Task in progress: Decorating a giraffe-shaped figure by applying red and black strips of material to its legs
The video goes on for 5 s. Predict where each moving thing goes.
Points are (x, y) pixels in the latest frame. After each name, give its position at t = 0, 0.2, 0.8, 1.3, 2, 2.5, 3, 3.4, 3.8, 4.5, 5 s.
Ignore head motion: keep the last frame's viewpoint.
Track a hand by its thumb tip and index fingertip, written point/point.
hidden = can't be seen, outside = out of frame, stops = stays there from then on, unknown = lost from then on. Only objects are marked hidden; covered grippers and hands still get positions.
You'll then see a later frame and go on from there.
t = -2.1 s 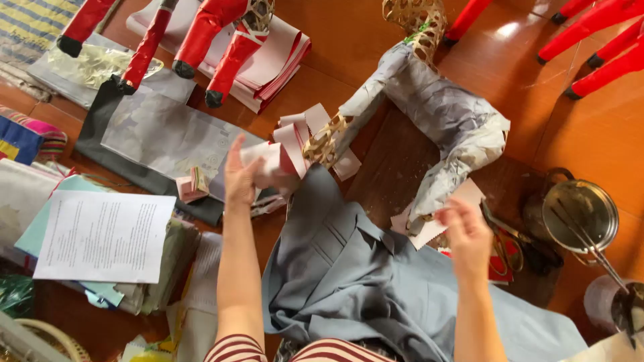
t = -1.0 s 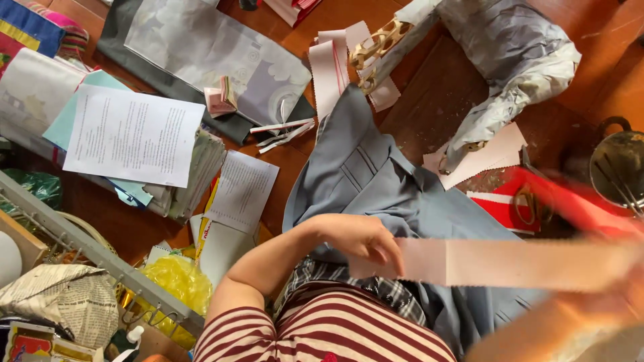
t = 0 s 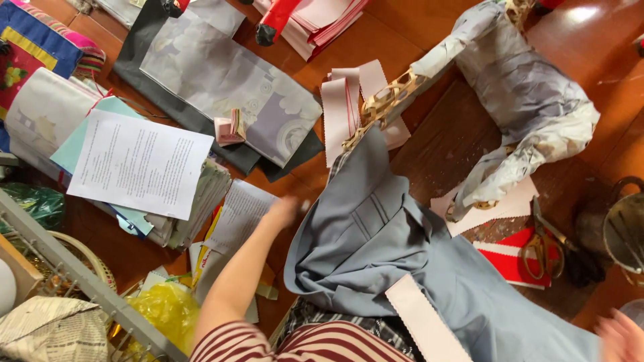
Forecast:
black paper sheet: (297, 156) (297, 156) (282, 120) (390, 153) (413, 214) (394, 215) (390, 203) (460, 205) (571, 222) (559, 228) (559, 228)
black paper sheet: hidden hidden hidden (365, 142) (391, 204) (376, 206) (351, 196) (288, 130) stops
blue-grey cloth garment: (413, 256) (413, 256) (413, 256) (413, 256) (413, 256) (413, 256) (413, 256) (413, 256) (413, 256) (443, 283) (424, 307)
bunch of thin paper offcuts: (300, 206) (273, 255) (273, 255) (273, 255) hidden hidden hidden hidden hidden hidden hidden
left hand: (301, 208)/(295, 210) (288, 197)/(292, 195) (275, 113)/(273, 115) (316, 152)/(325, 133) (361, 195)/(365, 177) (350, 180)/(348, 168) (325, 179)/(326, 175) (259, 154)/(258, 151) (328, 203)/(325, 183) (366, 319)/(375, 318) outside
right hand: (589, 313)/(594, 293) (509, 267)/(505, 244) (466, 356)/(451, 324) (490, 358)/(499, 341) (450, 232)/(445, 234) (412, 238)/(421, 248) (415, 230)/(406, 231) (494, 237)/(502, 243) (544, 259)/(551, 260) outside outside

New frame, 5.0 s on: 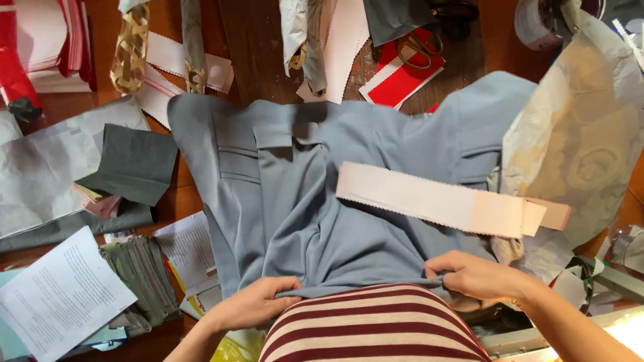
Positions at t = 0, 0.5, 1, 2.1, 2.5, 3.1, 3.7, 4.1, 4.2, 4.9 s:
paper-covered bamboo giraffe figure: (294, 20) (294, 20) (294, 20) (294, 20) (294, 20) (294, 20) (294, 20) outside outside outside
black paper sheet: (397, 18) (397, 18) (397, 18) (351, 90) (318, 76) (314, 99) (289, 75) (284, 54) (285, 53) (294, 78)
blue-grey cloth garment: (337, 181) (335, 185) (339, 176) (327, 170) stops
left hand: (297, 301)/(297, 307) (273, 210)/(272, 207) (333, 122)/(327, 129) (319, 81)/(309, 69) (284, 88)/(264, 77) (292, 98)/(303, 103) (266, 60)/(283, 62) (271, 61)/(266, 46) (296, 64)/(272, 46) (272, 51)/(259, 39)
right hand: (454, 284)/(444, 284) (431, 220)/(428, 216) (340, 127)/(339, 126) (386, 71)/(388, 69) (355, 76)/(359, 67) (330, 77)/(345, 53) (323, 81)/(322, 25) (297, 39)/(306, 37) (297, 33)/(306, 34) (258, 28)/(287, 2)

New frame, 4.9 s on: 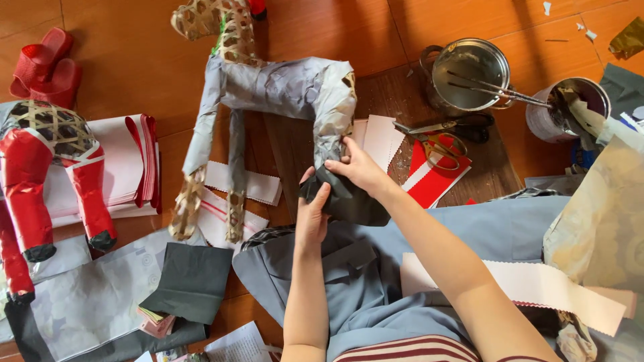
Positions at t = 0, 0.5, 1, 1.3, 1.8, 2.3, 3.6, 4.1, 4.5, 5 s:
paper-covered bamboo giraffe figure: (282, 88) (257, 112) (256, 113) (255, 113) (256, 114) (254, 114) (265, 109) (265, 109) (262, 107) (256, 105)
long red strip with pale backing: (515, 282) (515, 282) (515, 282) (515, 282) (515, 282) (515, 282) (501, 285) (514, 114) (523, 177) (531, 168)
black paper sheet: (344, 197) (341, 204) (352, 202) (343, 195) (321, 190) (334, 210) (317, 195) (319, 200) (317, 197) (320, 195)
left hand: (327, 182)/(312, 168) (332, 172)/(318, 161) (339, 181)/(327, 170) (339, 181)/(328, 170) (306, 174)/(322, 174) (305, 186)/(330, 168) (324, 186)/(326, 167) (328, 193)/(330, 175) (327, 186)/(321, 187) (321, 178)/(324, 184)
right hand: (315, 165)/(334, 137) (318, 173)/(318, 153) (353, 231)/(358, 233) (332, 191)/(342, 197) (306, 174)/(313, 148) (287, 160)/(283, 130) (458, 239)/(461, 244) (517, 78)/(525, 81) (431, 88)/(439, 76) (439, 90)/(430, 75)

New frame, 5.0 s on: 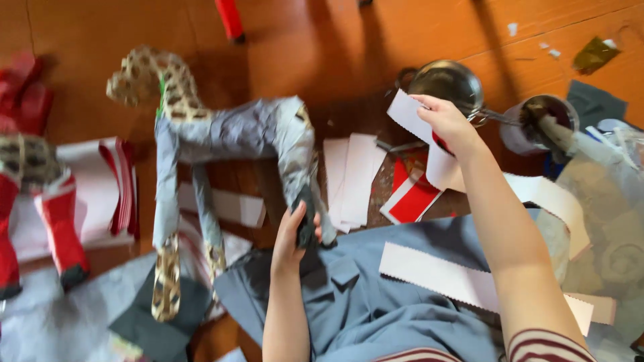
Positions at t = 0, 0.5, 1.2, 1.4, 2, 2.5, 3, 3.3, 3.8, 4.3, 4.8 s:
long red strip with pale backing: (508, 187) (387, 209) (348, 209) (354, 203) (363, 197) (364, 191) (361, 219) (326, 200) (318, 207) (271, 213) (342, 155)
black paper sheet: (305, 219) (311, 233) (317, 239) (317, 239) (317, 239) (319, 238) (322, 238) (325, 236) stops
left hand: (305, 203)/(308, 209) (285, 210)/(301, 210) (286, 217)/(288, 230) (287, 215)/(288, 228) (296, 213)/(286, 206) (326, 207)/(305, 197) (320, 207)/(306, 198) (290, 212)/(249, 205) (307, 218)/(303, 207) (258, 205)/(261, 212) (374, 180)/(363, 146)
right hand: (417, 114)/(408, 99) (305, 226)/(291, 217) (337, 225)/(336, 243) (332, 210)/(338, 212) (329, 213)/(336, 203) (330, 214)/(334, 223) (288, 209)/(298, 212) (299, 204)/(302, 199) (299, 199)/(303, 191) (295, 197)/(304, 193) (313, 208)/(313, 194)

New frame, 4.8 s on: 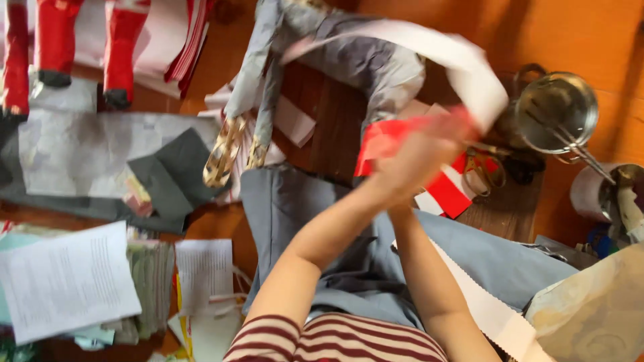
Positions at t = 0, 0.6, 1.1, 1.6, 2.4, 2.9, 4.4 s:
paper-covered bamboo giraffe figure: (342, 48) (337, 45) (346, 56) (348, 56) (343, 37) (346, 47) (354, 59)
long red strip with pale backing: (458, 116) (411, 147) (451, 163) (374, 161) (424, 132) (470, 137) (387, 150)
black paper sheet: (369, 184) (368, 185) (373, 194) (368, 198) (366, 177) (366, 180) (370, 197)
left hand: (460, 158)/(467, 119) (398, 149)/(380, 132) (394, 161)/(367, 128) (395, 157)/(362, 117) (402, 131)/(372, 100) (400, 138)/(383, 111) (398, 156)/(373, 123)
right hand: (372, 155)/(379, 143) (413, 134)/(409, 137) (437, 177)/(429, 169) (363, 130)/(357, 136) (402, 115)/(400, 124) (578, 162)/(589, 164) (416, 139)/(412, 132)

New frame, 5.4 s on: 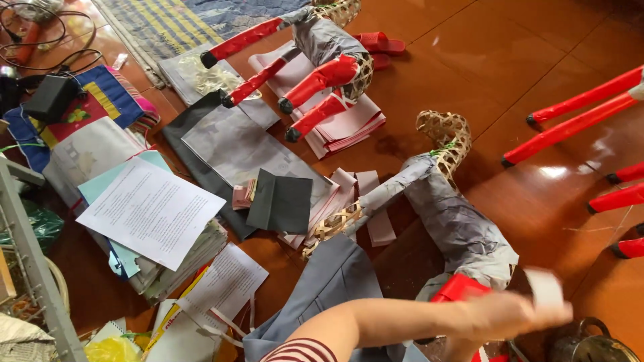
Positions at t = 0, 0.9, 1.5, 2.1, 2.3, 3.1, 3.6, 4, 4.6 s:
paper-covered bamboo giraffe figure: (453, 216) (459, 221) (465, 222) (467, 222) (467, 220) (466, 223) (468, 221) (473, 225) (470, 221)
long red strip with pale backing: (461, 292) (486, 319) (466, 307) (457, 296) (454, 299) (459, 302) stops
black paper sheet: hidden hidden (418, 335) (411, 329) (412, 328) (421, 341) (425, 340) (430, 343) (424, 342)
left hand: (519, 302)/(561, 307) (470, 316)/(468, 310) (473, 322)/(461, 304) (467, 308)/(458, 269) (467, 310)/(459, 268) (474, 317)/(459, 272) (470, 256)/(470, 231) (481, 262)/(491, 252) (480, 262)/(488, 251)
right hand: (460, 295)/(492, 294) outside (488, 261)/(527, 271) (480, 289)/(473, 293) (478, 306)/(480, 306) (501, 273)/(468, 274) (497, 276)/(466, 272) outside outside

